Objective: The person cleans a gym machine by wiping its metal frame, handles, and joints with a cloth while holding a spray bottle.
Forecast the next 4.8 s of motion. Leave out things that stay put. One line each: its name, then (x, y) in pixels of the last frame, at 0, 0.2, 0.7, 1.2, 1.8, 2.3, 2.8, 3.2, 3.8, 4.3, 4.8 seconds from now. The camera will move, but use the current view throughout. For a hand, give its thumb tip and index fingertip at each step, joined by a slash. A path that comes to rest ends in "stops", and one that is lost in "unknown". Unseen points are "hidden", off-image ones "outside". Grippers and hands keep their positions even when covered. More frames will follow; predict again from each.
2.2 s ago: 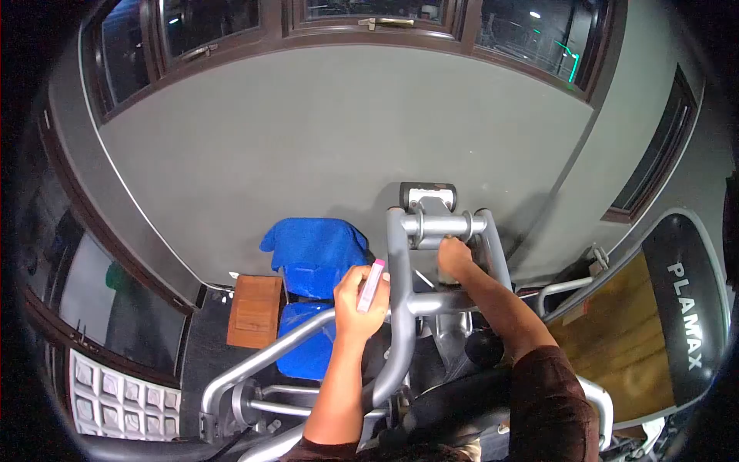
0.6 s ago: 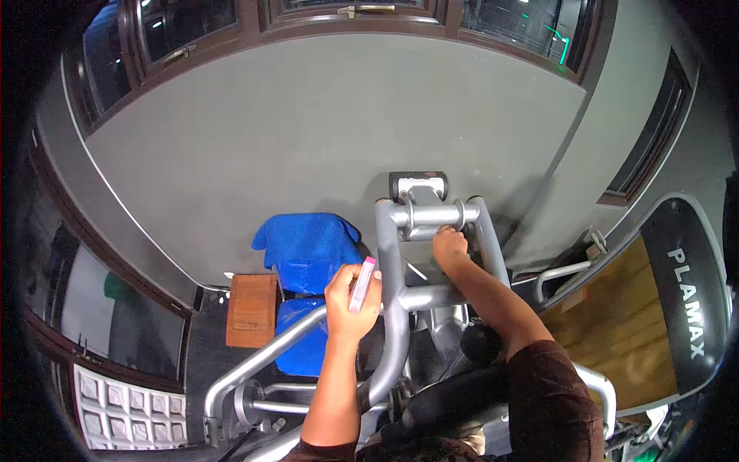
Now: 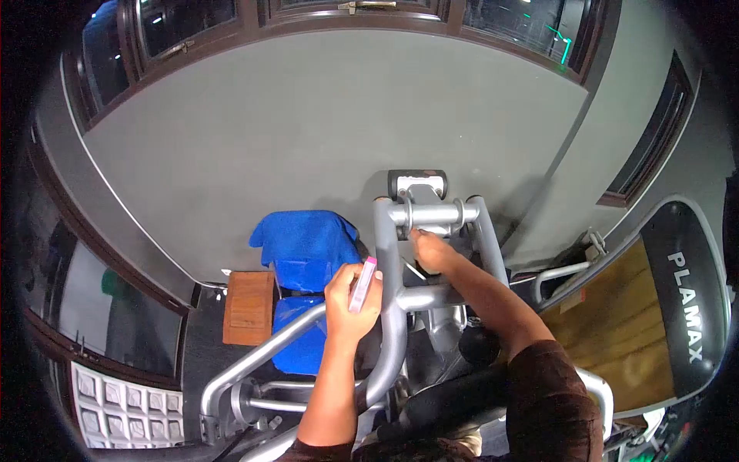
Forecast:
beige cleaning cloth: (420, 261) (421, 241) (417, 239) (443, 233) (447, 237) (439, 264) (426, 260) (432, 264) (422, 260) (421, 259) (443, 231)
right hand: (417, 245)/(410, 231) (421, 244)/(418, 230) (416, 251)/(413, 245) (438, 246)/(442, 243) (440, 247)/(443, 248) (434, 249)/(439, 251) (421, 252)/(423, 248) (432, 254)/(433, 252) (413, 242)/(417, 244) (416, 241)/(420, 230) (438, 240)/(444, 230)

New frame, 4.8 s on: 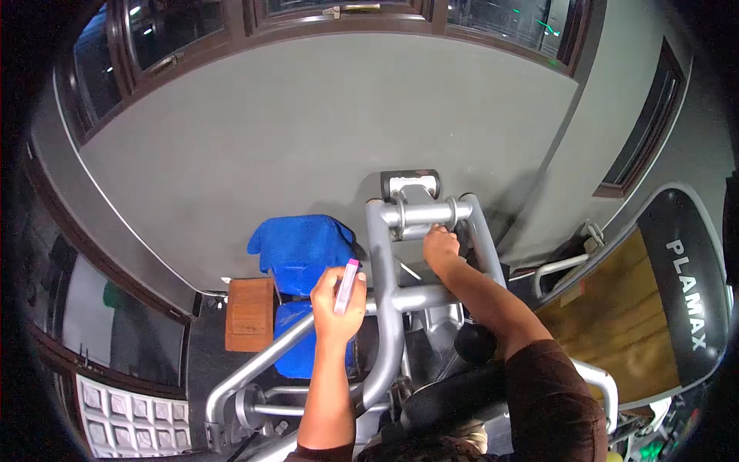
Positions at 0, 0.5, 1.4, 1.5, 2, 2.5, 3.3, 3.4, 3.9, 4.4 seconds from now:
beige cleaning cloth: (436, 230) (414, 257) (436, 267) (432, 263) (418, 239) (436, 236) (419, 260) (425, 266) (415, 236) (434, 263)
right hand: (432, 239)/(438, 229) (414, 246)/(408, 234) (437, 252)/(439, 244) (427, 243)/(429, 237) (417, 243)/(407, 232) (433, 246)/(442, 240) (420, 246)/(413, 231) (422, 244)/(419, 231) (411, 241)/(408, 236) (431, 242)/(433, 239)

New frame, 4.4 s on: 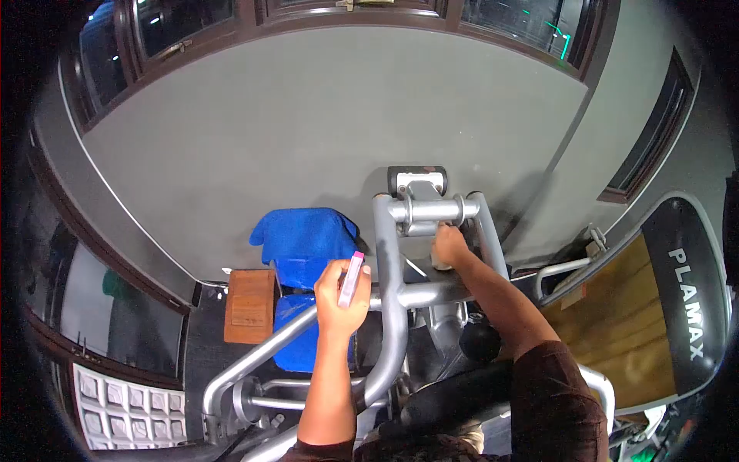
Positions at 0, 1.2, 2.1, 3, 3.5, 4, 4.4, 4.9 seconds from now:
pink and white spray bottle: (351, 280) (349, 279) (356, 280) (455, 254) (465, 245) (433, 230) stops
beige cleaning cloth: (439, 260) (443, 256) (446, 250) (541, 295) (519, 276) (488, 220) (482, 215) (483, 211)
left hand: (365, 266)/(358, 271) (363, 266)/(356, 271) (372, 269)/(365, 273) (475, 262)/(458, 260) (483, 248)/(469, 248) (450, 224)/(443, 222) (453, 230)/(446, 221) (452, 232)/(451, 223)
right hand: (436, 239)/(439, 236) (440, 243)/(439, 245) (444, 225)/(435, 220) (553, 273)/(544, 274) (517, 254)/(518, 248) (487, 222)/(486, 215) stops

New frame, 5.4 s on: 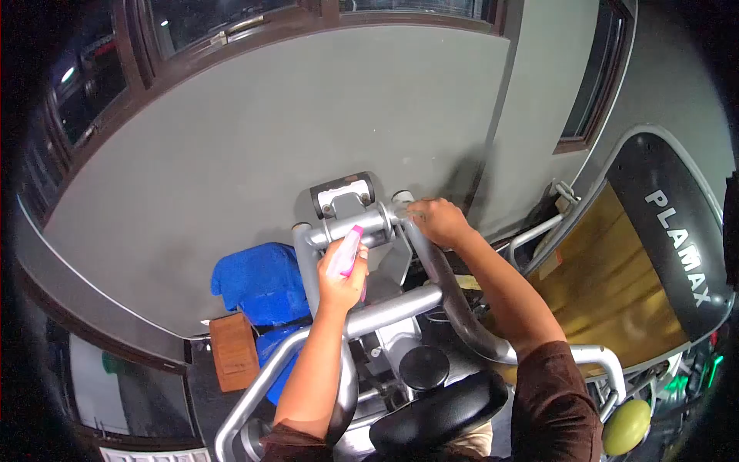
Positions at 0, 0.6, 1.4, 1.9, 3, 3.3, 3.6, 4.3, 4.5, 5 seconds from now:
beige cleaning cloth: (405, 209) (396, 194) (409, 193) (406, 211) (403, 193) (420, 244) (407, 214) (441, 232) (449, 253) (410, 212)
right hand: (412, 215)/(411, 209) (398, 199)/(392, 197) (413, 199)/(407, 192) (415, 212)/(408, 208) (408, 195)/(405, 191) (423, 248)/(421, 245) (413, 221)/(410, 218) (402, 233)/(404, 231) (408, 256)/(410, 258) (420, 217)/(414, 215)

